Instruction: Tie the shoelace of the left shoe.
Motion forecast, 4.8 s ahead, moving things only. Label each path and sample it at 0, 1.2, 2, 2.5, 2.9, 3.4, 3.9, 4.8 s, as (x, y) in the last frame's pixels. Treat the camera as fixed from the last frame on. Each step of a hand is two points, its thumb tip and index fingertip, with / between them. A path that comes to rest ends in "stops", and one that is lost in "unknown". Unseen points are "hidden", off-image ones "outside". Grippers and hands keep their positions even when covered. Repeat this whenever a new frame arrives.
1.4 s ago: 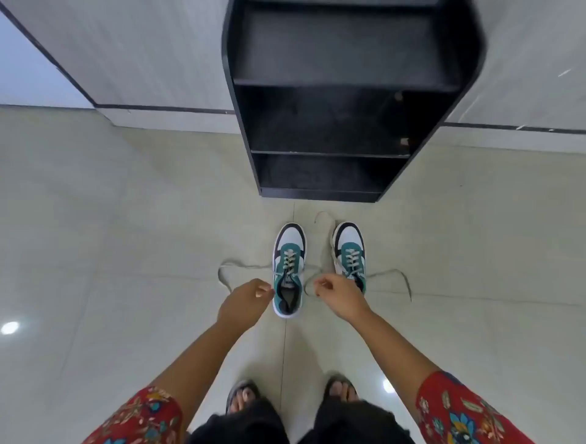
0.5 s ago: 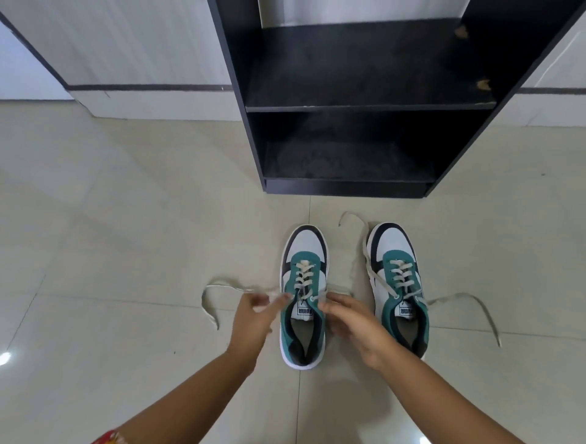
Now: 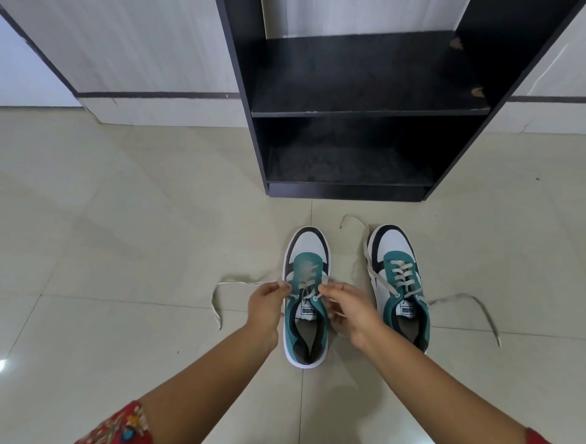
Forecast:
left hand: (291, 288)/(291, 290) (281, 282)/(283, 288) (288, 293)/(289, 289) (291, 292)/(292, 298) (297, 297)/(295, 291) (299, 283)/(308, 284) (303, 270)/(307, 283) (298, 267)/(299, 286)
right hand: (317, 289)/(319, 290) (334, 289)/(337, 299) (341, 294)/(341, 295) (321, 297)/(327, 307) (318, 296)/(320, 297) (319, 291)/(317, 292) (330, 288)/(326, 290) (325, 289)/(313, 291)

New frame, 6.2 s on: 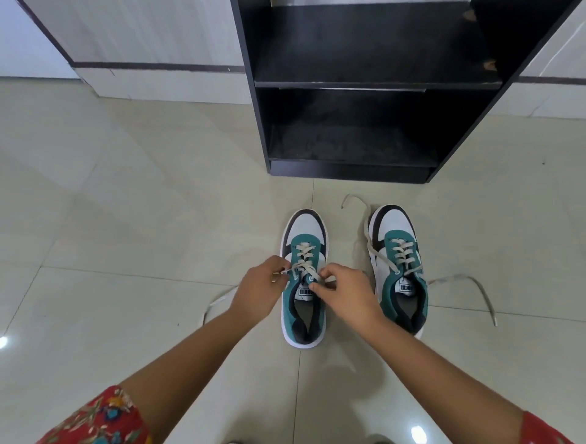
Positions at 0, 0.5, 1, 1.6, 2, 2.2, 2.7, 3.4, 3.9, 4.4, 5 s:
left hand: (284, 275)/(290, 267) (285, 274)/(289, 270) (271, 273)/(275, 275) (274, 253)/(281, 266) (285, 251)/(304, 249) (302, 261)/(310, 258) (304, 255)/(301, 261) (292, 272)/(293, 265) (299, 273)/(286, 269) (274, 265)/(269, 274) (262, 262)/(255, 270)
right hand: (310, 284)/(316, 282) (313, 290)/(317, 290) (333, 283)/(331, 298) (326, 268)/(316, 279) (318, 261)/(302, 258) (315, 262)/(313, 258) (313, 262)/(311, 266) (306, 257)/(301, 266) (303, 276)/(311, 287) (335, 275)/(345, 283) (344, 277)/(359, 282)

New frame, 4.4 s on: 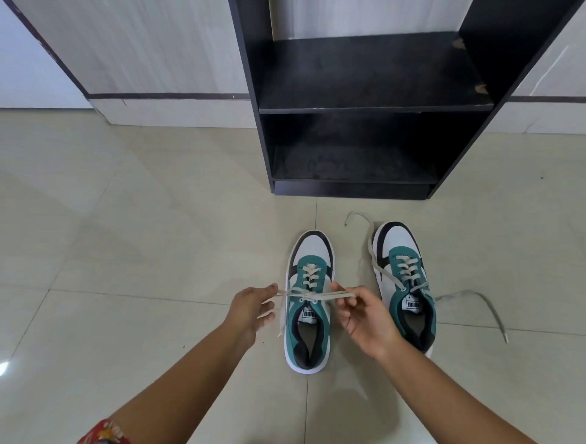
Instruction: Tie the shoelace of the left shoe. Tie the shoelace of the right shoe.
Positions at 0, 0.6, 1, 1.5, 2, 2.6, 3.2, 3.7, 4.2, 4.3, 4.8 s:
teal and white sneaker: (309, 301) (308, 296) (308, 298) (290, 288) (258, 270) (263, 268) stops
teal and white sneaker: (404, 288) (404, 288) (404, 288) (404, 288) (404, 288) (404, 292) (359, 301) stops
left hand: (280, 284)/(275, 293) (268, 281)/(261, 290) (314, 309)/(282, 296) (263, 284)/(269, 269) (242, 277)/(240, 260) (356, 311)/(368, 310) (337, 290)/(348, 275) (341, 255)/(342, 254) (343, 296)/(351, 283) (342, 293)/(346, 287) (325, 288)/(321, 294)
right hand: (341, 293)/(352, 302) (350, 295)/(365, 300) (321, 315)/(330, 297) (304, 312)/(304, 307) (345, 310)/(334, 306) (419, 319)/(419, 327) (389, 297)/(384, 288) (390, 300)/(392, 300) (376, 310)/(374, 298) (371, 308)/(373, 301) (407, 309)/(406, 314)

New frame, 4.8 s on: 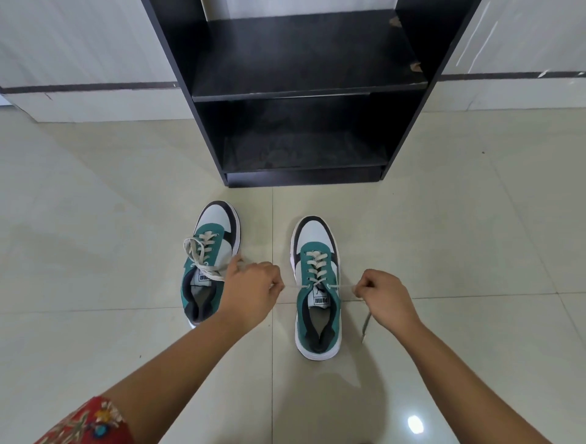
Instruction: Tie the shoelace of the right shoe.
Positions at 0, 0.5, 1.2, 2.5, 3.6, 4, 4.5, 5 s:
left hand: (280, 279)/(277, 286) (286, 286)/(280, 273) (299, 278)/(306, 283) (315, 258)/(305, 276) (300, 284)/(298, 284) (294, 279)/(290, 279) (272, 283)/(269, 287) (290, 284)/(290, 285)
right hand: (361, 291)/(359, 296) (352, 286)/(351, 283) (330, 282)/(326, 282) (312, 284)/(314, 283) (324, 282)/(327, 281) (337, 285)/(345, 296) (360, 288)/(364, 302) (333, 299)/(336, 305)

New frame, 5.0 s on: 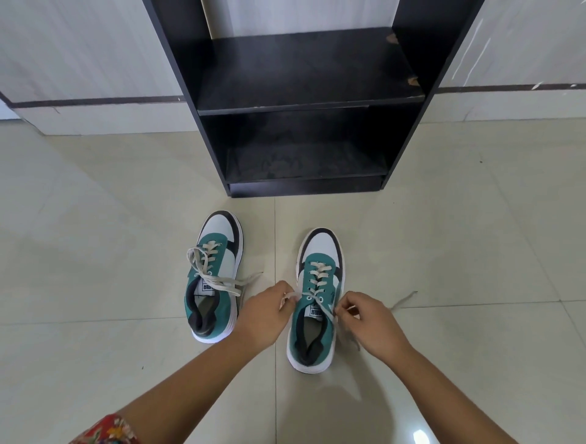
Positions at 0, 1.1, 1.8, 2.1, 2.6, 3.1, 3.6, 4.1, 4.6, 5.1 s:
left hand: (293, 293)/(294, 293) (276, 269)/(282, 292) (319, 289)/(318, 279) (323, 294)/(324, 288) (319, 291)/(310, 289) (313, 290)/(308, 286) (314, 278)/(312, 285) (296, 292)/(301, 300) (292, 276)/(296, 296) (287, 282)/(290, 298)
right hand: (336, 307)/(339, 314) (353, 280)/(348, 298) (326, 285)/(318, 283) (322, 291)/(319, 285) (330, 281)/(330, 284) (330, 273)/(328, 283) (329, 293)/(329, 309) (354, 293)/(349, 302) (350, 293)/(358, 300) (352, 295)/(350, 302)

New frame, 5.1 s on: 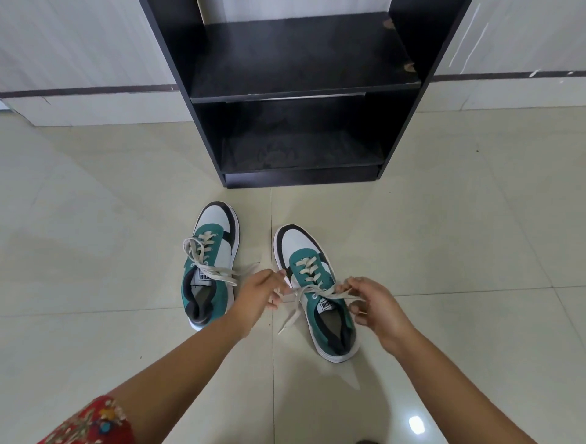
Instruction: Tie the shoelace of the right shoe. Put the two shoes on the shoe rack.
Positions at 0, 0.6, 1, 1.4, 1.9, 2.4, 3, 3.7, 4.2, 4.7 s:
teal and white sneaker: (210, 265) (210, 265) (212, 272) (237, 244) outside outside outside outside outside outside
teal and white sneaker: (317, 292) (310, 289) (307, 288) (301, 194) outside outside outside outside outside outside
left hand: (284, 271)/(287, 286) (244, 317)/(224, 281) (218, 323)/(214, 303) (224, 303)/(220, 287) (192, 73)/outside unknown
right hand: (348, 282)/(346, 290) (311, 360)/(328, 329) (312, 344)/(313, 320) (318, 294)/(325, 275) (325, 14)/outside outside outside outside outside outside

